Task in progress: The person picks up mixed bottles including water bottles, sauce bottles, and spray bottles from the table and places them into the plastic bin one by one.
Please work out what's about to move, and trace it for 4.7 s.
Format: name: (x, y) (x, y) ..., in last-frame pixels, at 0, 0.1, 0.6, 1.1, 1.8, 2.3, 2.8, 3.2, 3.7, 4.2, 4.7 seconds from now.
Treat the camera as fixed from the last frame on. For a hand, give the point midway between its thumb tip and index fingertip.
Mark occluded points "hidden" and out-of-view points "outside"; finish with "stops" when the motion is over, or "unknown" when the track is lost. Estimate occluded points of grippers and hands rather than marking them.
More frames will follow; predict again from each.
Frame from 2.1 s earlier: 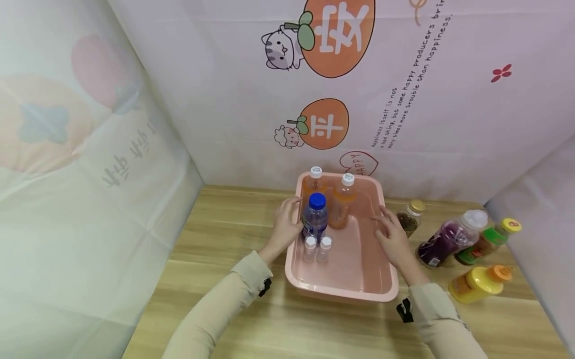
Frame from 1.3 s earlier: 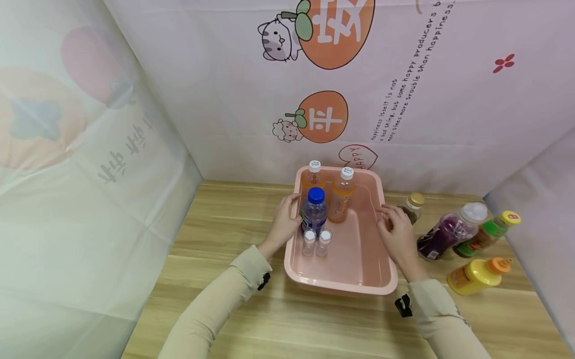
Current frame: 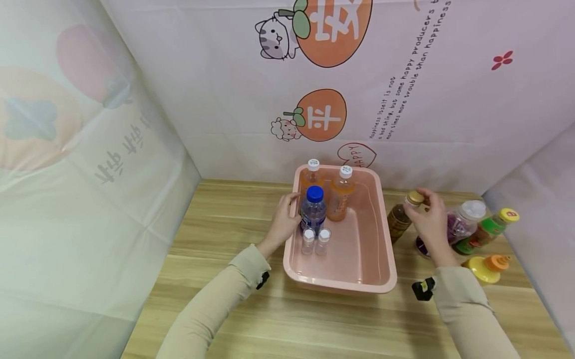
amber bottle with gold cap: (400, 218) (400, 218) (400, 218) (401, 219) (407, 218) (419, 202) (433, 185) (414, 176) (381, 177) (373, 178) (369, 180)
right hand: (418, 197) (420, 197) (419, 195) (419, 198) (429, 198) (451, 177) (468, 153) (448, 143) (407, 144) (393, 149) (389, 154)

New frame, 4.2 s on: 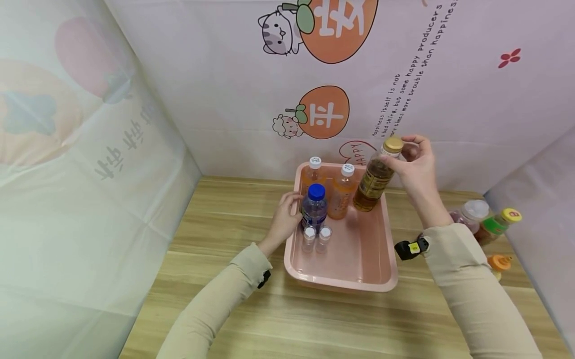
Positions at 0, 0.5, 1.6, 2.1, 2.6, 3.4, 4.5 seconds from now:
amber bottle with gold cap: (376, 177) (372, 179) (362, 192) (361, 192) (362, 192) (359, 199) (358, 200)
right hand: (397, 148) (392, 152) (382, 166) (380, 165) (380, 162) (377, 170) (374, 170)

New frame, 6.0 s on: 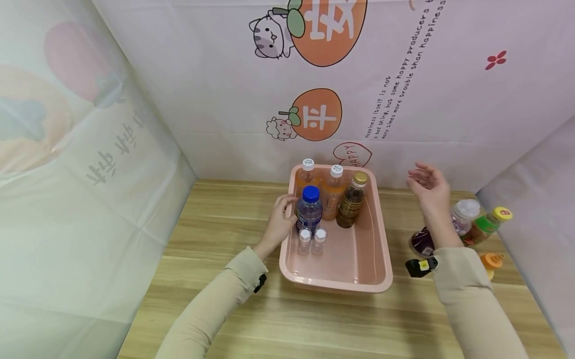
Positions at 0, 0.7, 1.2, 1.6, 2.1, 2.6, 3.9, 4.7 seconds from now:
purple drink bottle with clear cap: (454, 223) (454, 223) (454, 223) (454, 223) (443, 228) (442, 228) (437, 217) (440, 193)
right hand: (416, 172) (465, 180) (489, 187) (486, 195) (474, 202) (473, 203) (470, 195) (484, 165)

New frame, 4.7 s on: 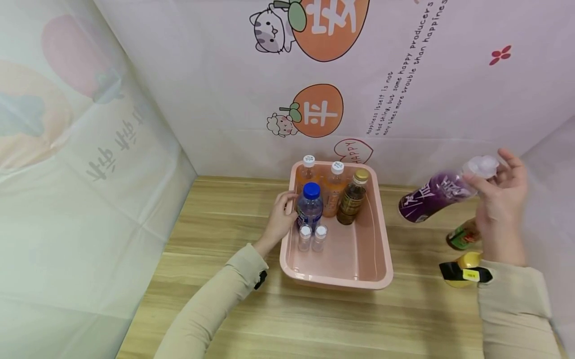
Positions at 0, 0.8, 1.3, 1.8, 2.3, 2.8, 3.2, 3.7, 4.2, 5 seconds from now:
purple drink bottle with clear cap: (444, 190) (418, 182) (392, 183) (373, 183) (355, 194) (342, 203) (338, 207) (336, 211) stops
right hand: (487, 163) (457, 145) (417, 143) (393, 146) (368, 162) (352, 172) (347, 179) (345, 184) stops

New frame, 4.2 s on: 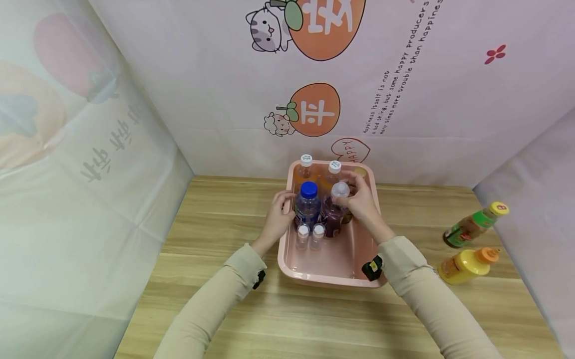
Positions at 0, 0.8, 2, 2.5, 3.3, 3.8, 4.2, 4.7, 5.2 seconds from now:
right hand: (344, 185) (344, 185) (346, 183) (351, 179) (371, 172) (388, 168) (405, 166) (453, 160) (499, 170)

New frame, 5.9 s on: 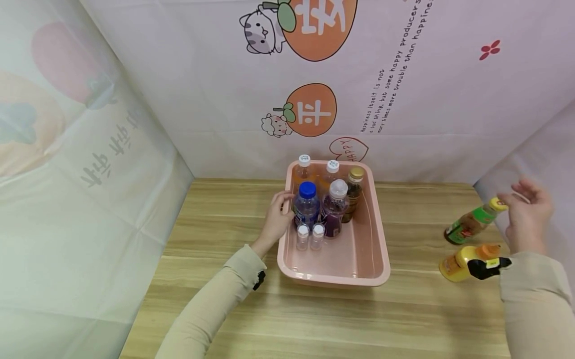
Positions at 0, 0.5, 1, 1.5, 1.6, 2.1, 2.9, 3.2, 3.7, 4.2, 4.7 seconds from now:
green-labeled sauce bottle with yellow cap: (473, 222) (474, 223) (472, 223) (470, 225) (470, 225) (464, 225) (455, 217) (451, 207) (435, 198) (420, 186) (408, 184)
right hand: (513, 188) (505, 199) (499, 200) (497, 202) (497, 203) (490, 202) (493, 192) (491, 178) (475, 165) (464, 151) (450, 147)

